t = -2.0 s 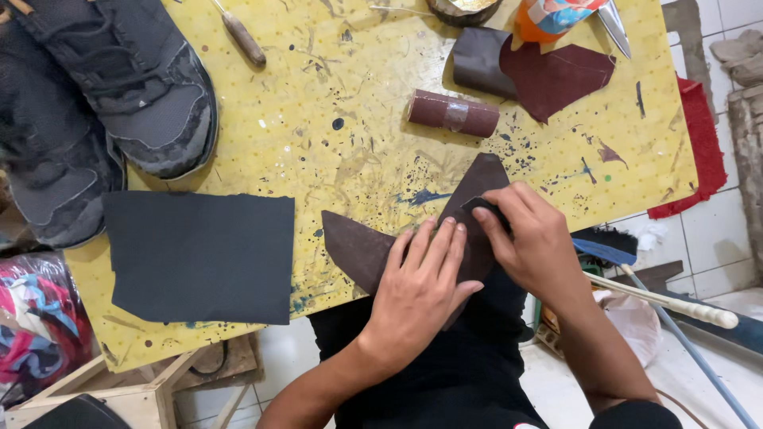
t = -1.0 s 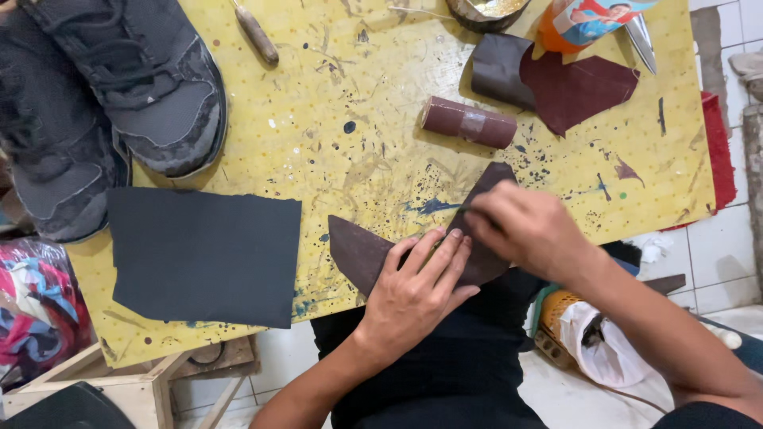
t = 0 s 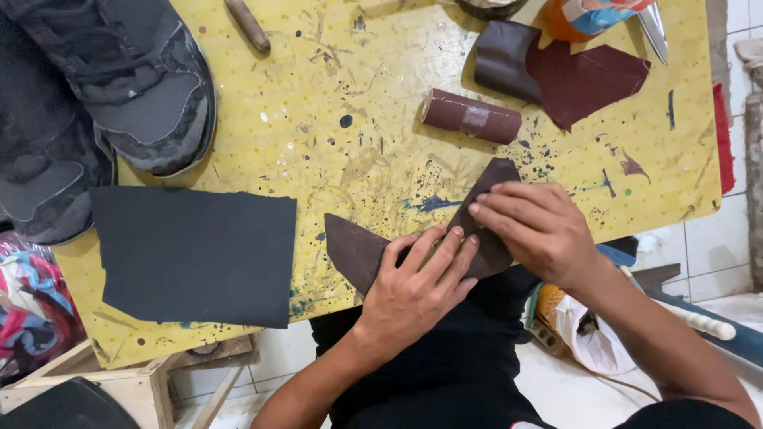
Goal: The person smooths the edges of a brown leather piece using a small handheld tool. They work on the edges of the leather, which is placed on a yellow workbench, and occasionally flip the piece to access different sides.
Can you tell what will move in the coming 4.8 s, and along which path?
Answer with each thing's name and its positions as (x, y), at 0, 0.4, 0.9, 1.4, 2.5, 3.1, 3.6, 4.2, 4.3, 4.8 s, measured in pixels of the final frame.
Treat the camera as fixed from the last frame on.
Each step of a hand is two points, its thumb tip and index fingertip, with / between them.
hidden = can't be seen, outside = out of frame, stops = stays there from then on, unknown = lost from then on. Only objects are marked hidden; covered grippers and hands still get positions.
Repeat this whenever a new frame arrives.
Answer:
small dark folded sandpaper piece: (482, 210) (479, 219) (471, 207) (484, 199) (495, 198) (511, 179) (519, 157) (510, 200) (491, 211) (497, 206)
left hand: (475, 274)/(476, 242) (476, 274)/(472, 245) (475, 274)/(469, 250) (476, 272)/(472, 245) (476, 275)/(471, 249) (474, 274)/(474, 244) (482, 282)/(473, 244) (466, 224)/(492, 178) (466, 229)/(497, 184) (462, 239)/(498, 168)
right hand: (489, 221)/(469, 214) (499, 236)/(473, 222) (481, 243)/(460, 233) (484, 226)/(473, 219) (483, 221)/(467, 213) (504, 196)/(484, 190) (517, 157)/(500, 160) (523, 200)/(516, 190) (497, 219)/(494, 213) (499, 225)/(485, 199)

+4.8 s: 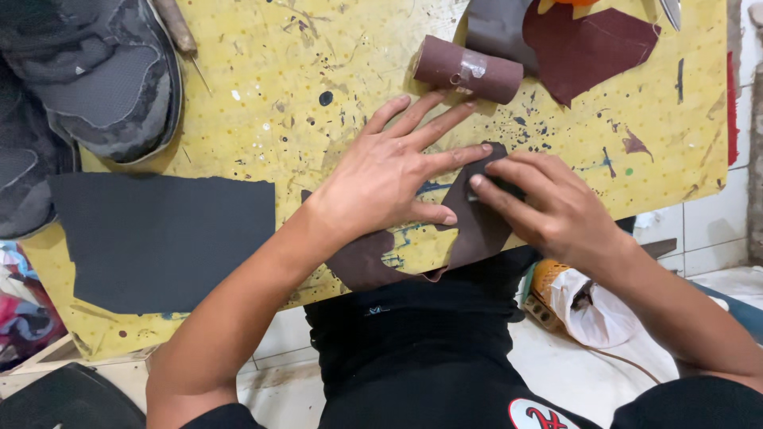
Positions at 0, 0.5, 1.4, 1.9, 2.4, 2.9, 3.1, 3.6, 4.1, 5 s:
small dark folded sandpaper piece: (489, 188) (471, 190) (480, 177) (480, 171) (487, 166) (484, 196) (476, 191) (475, 173) (478, 177) (460, 200)
right hand: (490, 208)/(475, 181) (485, 218)/(467, 186) (500, 191)/(481, 171) (495, 184)/(481, 166) (501, 170)/(487, 156) (474, 204)/(476, 174) (475, 192)/(480, 183) (471, 171)/(479, 165) (474, 174)/(479, 168) (459, 206)/(465, 200)

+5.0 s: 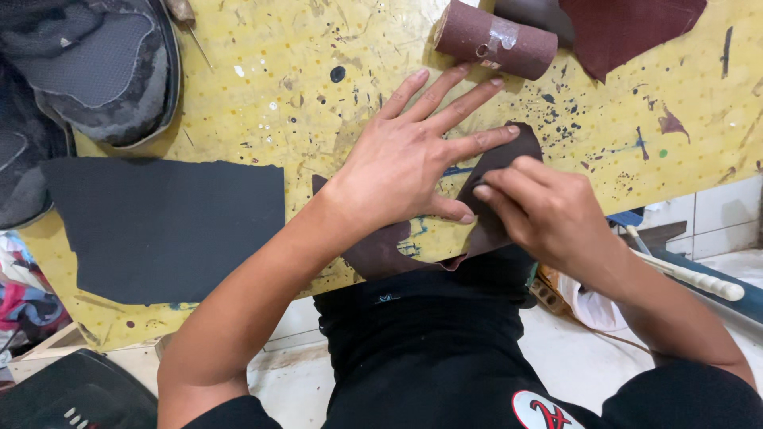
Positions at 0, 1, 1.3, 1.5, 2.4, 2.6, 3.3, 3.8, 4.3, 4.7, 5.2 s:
small dark folded sandpaper piece: (482, 185) (479, 186) (486, 187) (481, 192) (510, 166) (504, 177) (487, 198) (484, 197) (483, 195) (513, 159) (503, 172)
left hand: (468, 214)/(520, 127) (468, 217)/(518, 126) (468, 220)/(517, 127) (468, 217)/(518, 126) (467, 222)/(519, 128) (468, 226)/(517, 126) (466, 219)/(516, 130) (466, 216)/(516, 129) (464, 217)/(517, 128) (467, 227)/(516, 125) (465, 229)/(514, 120)
right hand: (480, 191)/(486, 184) (478, 181)/(504, 191) (478, 188)/(504, 199) (480, 188)/(501, 194) (493, 159)/(517, 171) (485, 170)/(505, 173) (472, 191)/(490, 200) (472, 192)/(490, 201) (469, 193)/(489, 201) (496, 150)/(516, 156) (484, 165)/(505, 169)

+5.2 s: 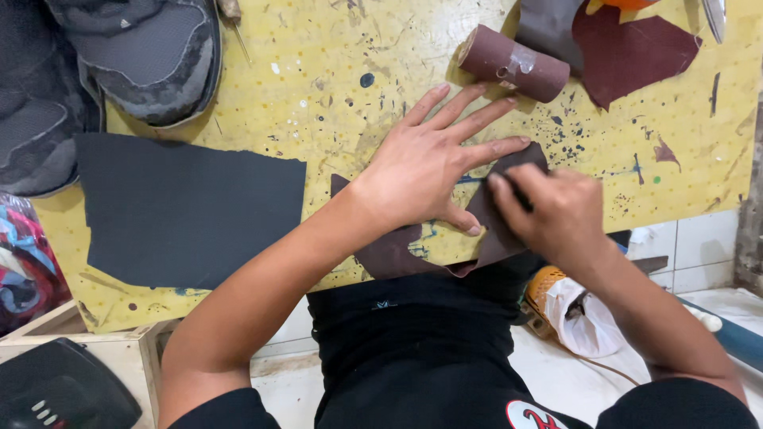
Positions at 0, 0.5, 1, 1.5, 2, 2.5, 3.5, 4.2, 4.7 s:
brown leather piece: (494, 236) (490, 243) (502, 225) (512, 215) (493, 207) (458, 192) (425, 179) (349, 162) (343, 159)
small dark folded sandpaper piece: (510, 186) (497, 206) (570, 192) (554, 209) (565, 262) (561, 251) (468, 260) (476, 218) (423, 196)
left hand: (471, 237)/(526, 137) (471, 236)/(526, 137) (481, 215)/(529, 138) (456, 293)/(481, 240) (408, 167)/(432, 164) (512, 272)/(513, 234) (414, 223)/(391, 194) (431, 258)/(426, 234) (428, 258)/(417, 239)
right hand: (493, 178)/(512, 183) (483, 197)/(503, 208) (577, 171)/(579, 186) (550, 206)/(548, 203) (564, 264)/(564, 241) (561, 249)/(559, 244) (465, 262)/(471, 256) (457, 221)/(468, 214) (422, 202)/(425, 195)

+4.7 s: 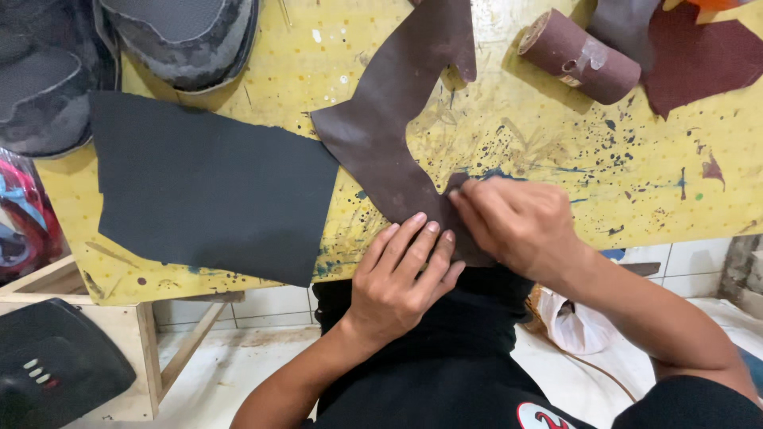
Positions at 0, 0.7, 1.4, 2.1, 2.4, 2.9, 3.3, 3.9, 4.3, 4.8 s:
small dark folded sandpaper piece: (461, 193) (475, 168) (473, 188) (488, 216) (478, 185) (483, 189) (471, 188) (476, 190) (486, 180) (474, 181)
left hand: (462, 259)/(452, 238) (459, 255)/(451, 235) (459, 254)/(451, 235) (458, 252)/(470, 232) (458, 248)/(466, 231) (456, 246)/(468, 220) (455, 248)/(465, 225) (454, 246)/(463, 224) (453, 247)/(467, 220) (455, 249)/(461, 230)
right hand: (459, 198)/(463, 192) (466, 166)/(472, 164) (466, 189)/(468, 185) (480, 218)/(485, 213) (464, 183)/(468, 177) (469, 191)/(476, 187) (458, 180)/(467, 174) (461, 183)/(467, 179) (467, 171)/(476, 171) (452, 172)/(465, 172)

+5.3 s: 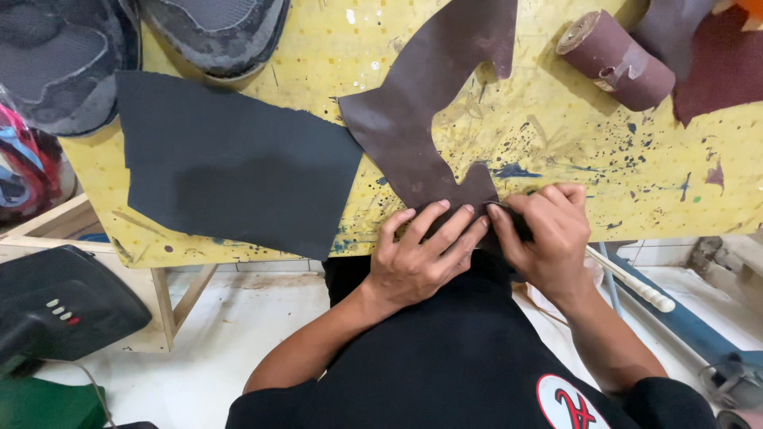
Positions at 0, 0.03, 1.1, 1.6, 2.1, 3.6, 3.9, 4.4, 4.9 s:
brown leather piece: (405, 131) (405, 131) (408, 131) (408, 132) (412, 136) (407, 134) (407, 124) (405, 109) (408, 94)
small dark folded sandpaper piece: (508, 213) (507, 210) (515, 209) (504, 178) (494, 258) (532, 185) (481, 178) (445, 179) (441, 162)
left hand: (464, 243)/(488, 221) (465, 243)/(488, 221) (469, 243)/(493, 220) (467, 241)/(488, 222) (486, 267)/(484, 252) (466, 244)/(477, 222) (457, 196)/(436, 149) (456, 199)/(433, 130) (457, 204)/(424, 122)
right hand: (492, 204)/(501, 201) (490, 200)/(499, 197) (499, 200)/(508, 198) (484, 167)/(494, 165) (485, 259)/(493, 254) (522, 200)/(518, 188) (490, 197)/(480, 190) (456, 204)/(445, 182) (457, 188)/(440, 164)

